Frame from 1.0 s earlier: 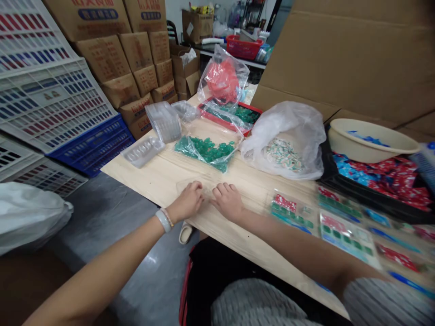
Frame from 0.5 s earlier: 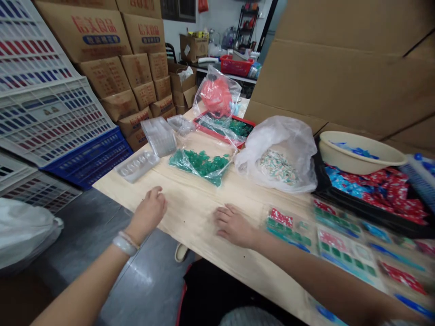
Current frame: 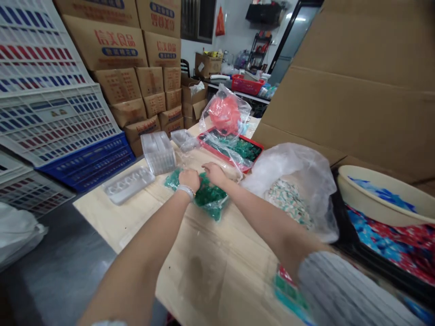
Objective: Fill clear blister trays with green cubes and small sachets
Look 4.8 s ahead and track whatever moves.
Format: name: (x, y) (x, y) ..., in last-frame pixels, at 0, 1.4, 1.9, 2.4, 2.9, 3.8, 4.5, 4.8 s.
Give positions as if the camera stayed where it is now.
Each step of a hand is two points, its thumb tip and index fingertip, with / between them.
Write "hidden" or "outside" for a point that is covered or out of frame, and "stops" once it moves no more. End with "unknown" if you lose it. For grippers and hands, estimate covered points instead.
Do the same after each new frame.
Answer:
green cube: hidden hidden hidden (227, 185) (217, 243) stops
green cube: hidden (208, 193) (202, 200) (202, 215) (201, 256) (215, 260) (213, 250) (217, 253)
left hand: (200, 177)/(199, 176) (211, 181)/(211, 189) (205, 184)/(207, 191) (207, 199)/(207, 207) (202, 264)/(206, 252) (215, 265)/(220, 267) (203, 274)/(207, 253) (207, 277)/(216, 262)
right hand: (206, 173)/(202, 173) (211, 188)/(216, 194) (252, 148)/(250, 153) (228, 186)/(223, 181) (218, 247)/(216, 249) (217, 279)/(216, 270) (217, 261)/(210, 255) (218, 264)/(211, 258)

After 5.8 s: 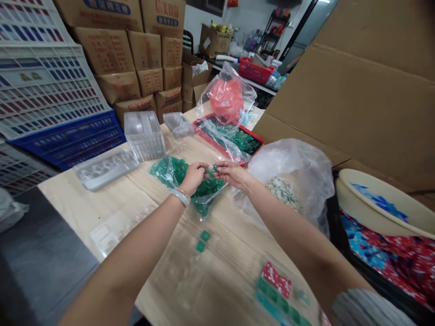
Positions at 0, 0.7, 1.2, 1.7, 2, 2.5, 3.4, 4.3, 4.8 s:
green cube: (215, 168) (212, 182) (208, 206) (203, 234) (197, 291) (193, 271) (193, 269) (192, 266) (192, 266)
green cube: hidden hidden hidden hidden hidden hidden hidden (205, 215) (187, 284)
left hand: (203, 170)/(208, 164) (210, 183)/(212, 183) (205, 213)/(205, 211) (199, 242)/(197, 242) (195, 289)/(192, 277) (183, 318)/(191, 276) (187, 304)/(193, 275) (196, 162)/(198, 166) (173, 252)/(178, 241)
right hand: (217, 169)/(215, 165) (209, 181)/(215, 179) (211, 217)/(212, 212) (209, 244)/(212, 247) (198, 304)/(193, 295) (196, 283)/(192, 277) (198, 280)/(194, 268) (208, 216)/(205, 214) (186, 294)/(181, 284)

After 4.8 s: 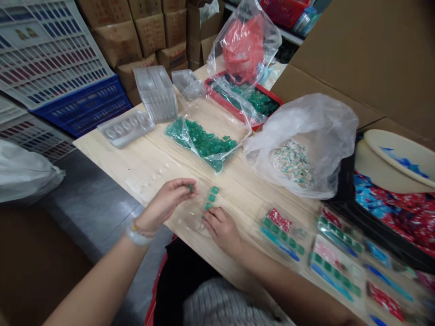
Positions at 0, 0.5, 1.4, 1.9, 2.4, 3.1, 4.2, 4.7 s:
green cube: (190, 188) (196, 216) (208, 227) (209, 232) (210, 237) (198, 223) stops
left hand: (195, 188)/(197, 182) (195, 220)/(196, 212) (203, 231)/(211, 222) (204, 242)/(212, 229) (212, 246)/(212, 241) (192, 239)/(198, 226) (192, 235)/(199, 227) (198, 231)/(205, 226)
right hand: (205, 220)/(200, 215) (204, 224)/(200, 218) (213, 233)/(212, 232) (210, 235)/(213, 235) (210, 249)/(209, 239) (204, 231)/(199, 231) (206, 236)/(200, 228) (210, 230)/(204, 233)

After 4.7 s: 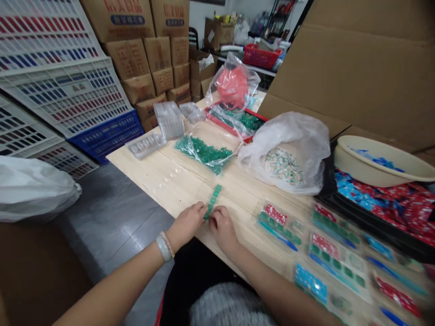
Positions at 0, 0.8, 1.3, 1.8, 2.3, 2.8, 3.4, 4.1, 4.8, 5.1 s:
green cube: hidden hidden (211, 132) (201, 142) (173, 167) (177, 168) stops
green cube: hidden hidden (200, 138) hidden hidden hidden (161, 171) (175, 174) (173, 170) (171, 166)
left hand: (203, 217)/(209, 214) (201, 141)/(201, 141) (200, 133)/(200, 134) (185, 144)/(184, 148) (175, 178)/(174, 173) (176, 178)/(175, 174) (167, 174)/(168, 164) (175, 174)/(180, 175) (171, 171)/(171, 178) (168, 167)/(168, 173)
right hand: (213, 218)/(208, 220) (204, 141)/(199, 141) (213, 134)/(211, 132) (202, 144)/(203, 141) (178, 166)/(173, 168) (181, 169)/(176, 171) (180, 169)/(175, 163) (178, 175)/(177, 172) (172, 167)/(171, 167) (173, 164)/(172, 165)

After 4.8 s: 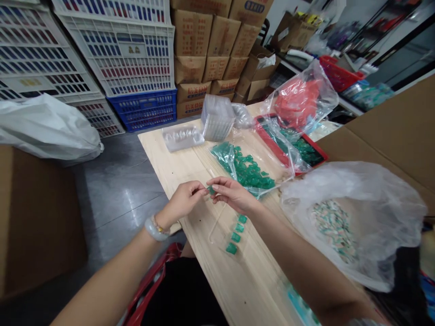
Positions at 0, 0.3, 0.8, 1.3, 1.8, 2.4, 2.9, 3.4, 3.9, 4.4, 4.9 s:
clear blister tray: (194, 186) (194, 186) (194, 186) (194, 186) (194, 186) (194, 186) (194, 186) (194, 186) (194, 186) (204, 180) (207, 179)
green cube: (211, 190) (214, 189) (220, 199) (226, 185) (209, 185) (203, 186) (214, 193) (217, 201) (215, 180) (217, 179) (217, 183)
left hand: (208, 190)/(204, 197) (211, 190)/(207, 195) (217, 205)/(215, 214) (214, 202)/(217, 204) (200, 185)/(202, 185) (197, 186)/(202, 186) (212, 190)/(208, 181) (214, 195)/(213, 186) (213, 184)/(215, 169) (217, 180)/(222, 171) (215, 186)/(223, 170)
right hand: (213, 188)/(210, 185) (218, 187)/(214, 186) (219, 194)/(219, 195) (230, 182)/(228, 180) (214, 188)/(206, 186) (207, 188)/(204, 186) (218, 195)/(214, 187) (224, 200)/(225, 204) (220, 181)/(218, 187) (224, 189)/(221, 190) (235, 184)/(234, 182)

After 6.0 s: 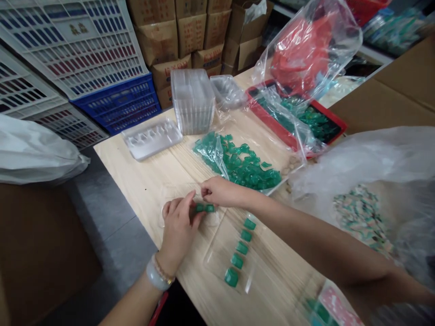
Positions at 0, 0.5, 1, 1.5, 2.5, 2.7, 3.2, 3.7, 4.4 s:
green cube: hidden hidden hidden hidden hidden hidden (238, 143) (226, 158) (240, 163)
left hand: (201, 212)/(196, 192) (200, 211)/(193, 190) (200, 212)/(188, 189) (194, 204)/(193, 191) (253, 158)/(249, 151) (256, 149)/(255, 146) (246, 132)/(245, 139) (234, 145)/(238, 143) (255, 147)/(248, 159)
right hand: (209, 198)/(204, 203) (202, 202)/(203, 200) (193, 195)/(194, 193) (212, 183)/(204, 184) (343, 107)/(337, 105) (345, 107)/(340, 102) (324, 104)/(317, 100) (328, 93)/(316, 91) (252, 157)/(247, 148)

